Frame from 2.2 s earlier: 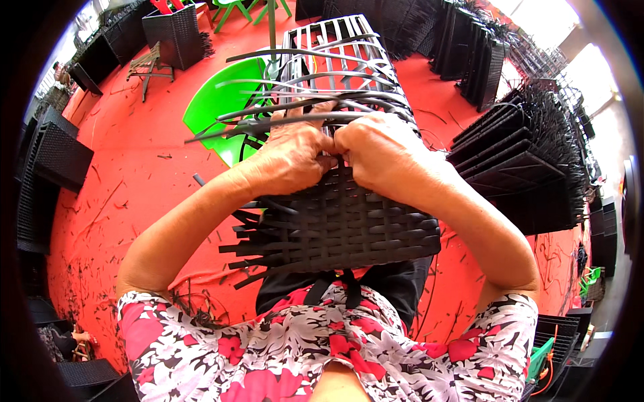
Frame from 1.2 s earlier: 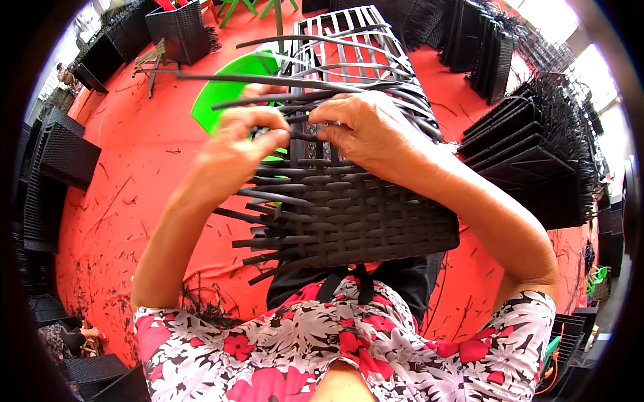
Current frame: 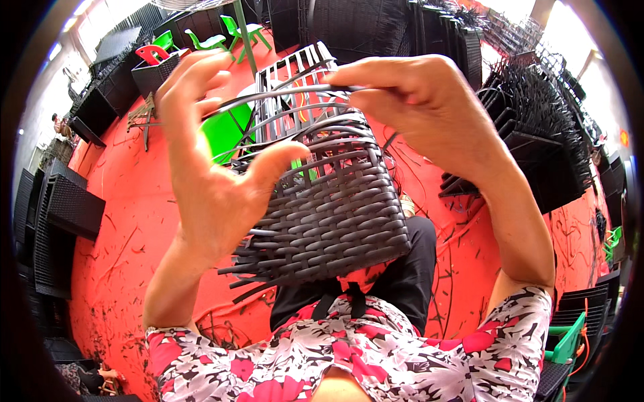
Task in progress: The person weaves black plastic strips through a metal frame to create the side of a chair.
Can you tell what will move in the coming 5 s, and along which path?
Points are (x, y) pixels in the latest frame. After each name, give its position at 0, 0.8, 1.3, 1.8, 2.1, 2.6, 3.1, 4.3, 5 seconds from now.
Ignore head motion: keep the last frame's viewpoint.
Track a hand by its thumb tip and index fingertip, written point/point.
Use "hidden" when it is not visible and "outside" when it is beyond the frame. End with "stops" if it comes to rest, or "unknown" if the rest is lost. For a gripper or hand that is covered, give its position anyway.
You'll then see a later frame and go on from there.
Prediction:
metal chair frame with black weave: (320, 176) (315, 174) (317, 176) (316, 175) (306, 173) (311, 179) (314, 178) (305, 179) (317, 181)
black plastic strip: (307, 89) (359, 112) (383, 157) (367, 153) (316, 152) (326, 170) (325, 165) (270, 157) (282, 181)
left hand: (293, 130)/(241, 69) (339, 175)/(337, 159) (347, 172)/(347, 164) (347, 164)/(345, 163) (308, 156)/(310, 152) (295, 175)/(306, 167) (319, 171)/(316, 171) (255, 164)/(257, 167) (270, 168)/(255, 186)
right hand: (354, 100)/(334, 80) (394, 115)/(380, 90) (415, 152)/(421, 151) (388, 147)/(390, 144) (331, 161)/(322, 154) (345, 166)/(345, 164) (336, 161)/(334, 157) (278, 172)/(283, 170) (285, 178)/(289, 173)

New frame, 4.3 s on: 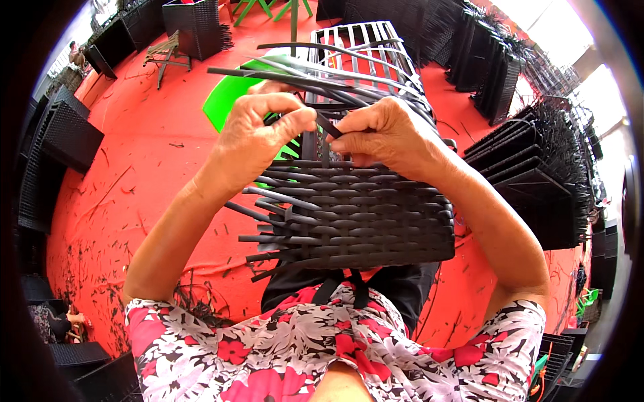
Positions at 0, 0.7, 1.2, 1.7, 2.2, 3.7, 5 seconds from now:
metal chair frame with black weave: (360, 159) (360, 163) (362, 163) (363, 159) (366, 161) (374, 158) (359, 161)
black plastic strip: (326, 125) (323, 152) (317, 155) (307, 156) (330, 168) hidden hidden
black plastic strip: hidden hidden hidden hidden (361, 135) (417, 145) (369, 147)
left hand: (310, 128)/(309, 131) (312, 135)/(289, 149) (311, 130)/(303, 131) (292, 165)/(294, 162) (191, 165)/(188, 172) (387, 124)/(380, 133) (344, 151)/(341, 154)
right hand: (335, 143)/(336, 143) (332, 151)/(336, 147) (328, 153)/(330, 151) (320, 158)/(314, 149) (430, 169)/(425, 159) (450, 152)/(451, 144) (389, 151)/(388, 145)

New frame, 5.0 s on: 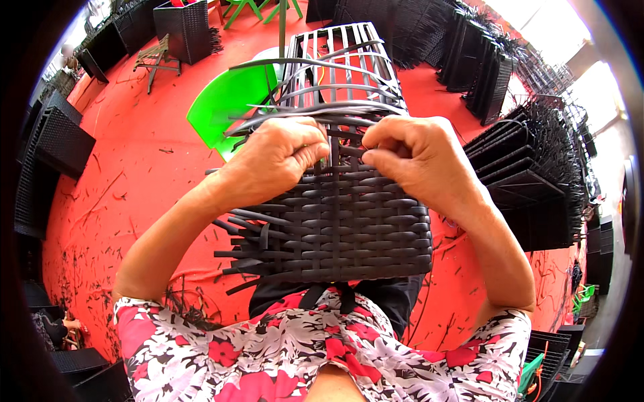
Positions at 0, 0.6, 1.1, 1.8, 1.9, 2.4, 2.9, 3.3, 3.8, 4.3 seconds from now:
metal chair frame with black weave: (340, 166) (343, 164) (345, 165) (351, 164) (351, 164) (349, 160) stops
black plastic strip: (349, 152) (321, 129) (309, 158) (325, 167) hidden hidden hidden hidden hidden hidden
black plastic strip: hidden hidden hidden hidden (360, 129) (355, 125) (385, 47) (391, 112) (262, 133) (368, 56)
left hand: (325, 155)/(324, 158) (314, 132)/(313, 137) (296, 162)/(301, 156) (144, 183)/(151, 180) (205, 183)/(209, 174) (345, 154)/(347, 149) (356, 145)/(372, 135) (335, 163)/(354, 142) (255, 147)/(257, 122) (290, 103)/(308, 115)
right hand: (371, 155)/(371, 149) (334, 136)/(327, 134) (321, 151)/(324, 149) (408, 155)/(412, 135) (409, 136)/(411, 123) (377, 137)/(377, 121) (390, 84)/(380, 79) (433, 124)/(425, 119) (308, 138)/(311, 132) (402, 83)/(385, 68)

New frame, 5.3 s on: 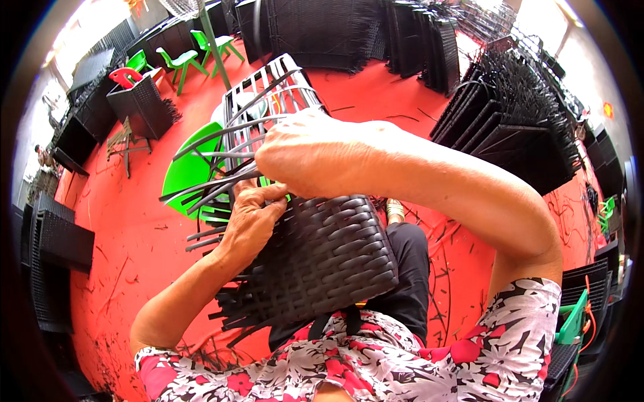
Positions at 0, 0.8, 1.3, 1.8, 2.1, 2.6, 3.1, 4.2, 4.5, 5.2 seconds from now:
metal chair frame with black weave: (292, 199) (267, 209) (280, 208) (286, 206) (281, 207) (281, 208) (281, 208) (272, 212) (279, 205) (280, 203)
black plastic strip: (252, 175) (225, 197) (279, 202) (288, 201) (271, 198) (258, 217) (243, 221) hidden hidden hidden
black plastic strip: hidden hidden hidden hidden hidden hidden hidden (269, 184) (285, 152) (263, 167)
left hand: (284, 203)/(290, 190) (191, 209)/(191, 208) (249, 223)/(257, 209) (267, 212)/(266, 210) (251, 207)/(250, 208) (205, 246)/(201, 248) (166, 239)/(168, 242) (248, 215)/(245, 211) (272, 188)/(275, 172) (249, 219)/(249, 206)
right hand: (301, 179)/(295, 170) (244, 196)/(237, 183) (297, 189)/(304, 185) (298, 196)/(306, 190) (272, 190)/(279, 187) (272, 174)/(270, 168) (307, 209)/(294, 204) (308, 167)/(307, 167) (315, 149)/(314, 144) (307, 172)/(301, 158)

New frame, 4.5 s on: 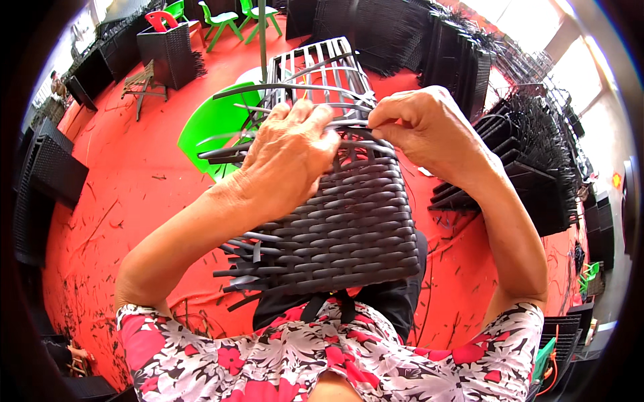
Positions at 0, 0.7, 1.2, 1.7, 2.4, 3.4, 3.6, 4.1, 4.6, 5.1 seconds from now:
metal chair frame with black weave: (326, 173) (331, 170) (331, 170) (331, 170) (324, 171) (330, 165) (332, 163) (331, 163) (329, 165) (344, 163)
black plastic strip: (350, 124) (322, 131) (359, 148) (377, 149) (379, 152) (401, 153) (395, 160) (392, 157) (386, 161) (369, 143)
left hand: (320, 155)/(330, 140) (292, 178)/(292, 165) (296, 169)/(299, 170) (355, 164)/(351, 170) (341, 168)/(347, 155) (334, 181)/(336, 158) (333, 178)/(336, 153) (332, 176)/(338, 150) (336, 176)/(336, 149) (330, 161)/(343, 148)
right hand: (382, 129)/(379, 125) (364, 149)/(361, 134) (414, 157)/(401, 136) (414, 150)/(409, 130) (419, 155)/(421, 158) (431, 160)/(424, 153) (425, 167)/(416, 159) (420, 163)/(416, 163) (417, 166)/(407, 160) (387, 165)/(388, 156)

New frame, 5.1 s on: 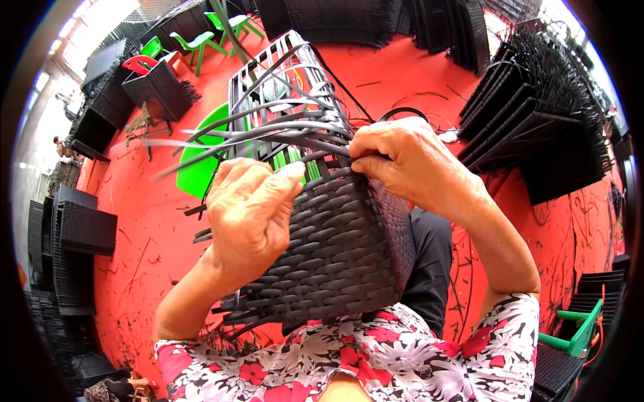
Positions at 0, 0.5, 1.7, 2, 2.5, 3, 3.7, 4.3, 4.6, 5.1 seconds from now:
metal chair frame with black weave: (304, 183) (305, 185) (300, 185) (289, 191) (304, 186) (303, 186) (309, 183) (303, 181) stops
black plastic strip: (332, 150) (355, 159) (313, 161) (278, 175) (290, 177) (288, 176) (273, 184) (275, 192) hidden hidden
left hand: (293, 183)/(299, 168) (325, 171)/(325, 158) (311, 167)/(310, 164) (271, 171)/(278, 170) (287, 185)/(299, 166) (289, 185)/(290, 179) (269, 194)/(277, 185) (142, 271)/(146, 274) (245, 206)/(251, 193) (282, 151)/(292, 136)
right hand: (362, 165)/(362, 154) (374, 166)/(366, 158) (326, 162)/(332, 157) (288, 173)/(287, 168) (309, 179)/(308, 172) (299, 168)/(295, 166) (278, 178)/(278, 178) (395, 146)/(389, 133) (354, 142)/(344, 135) (321, 155)/(322, 140)

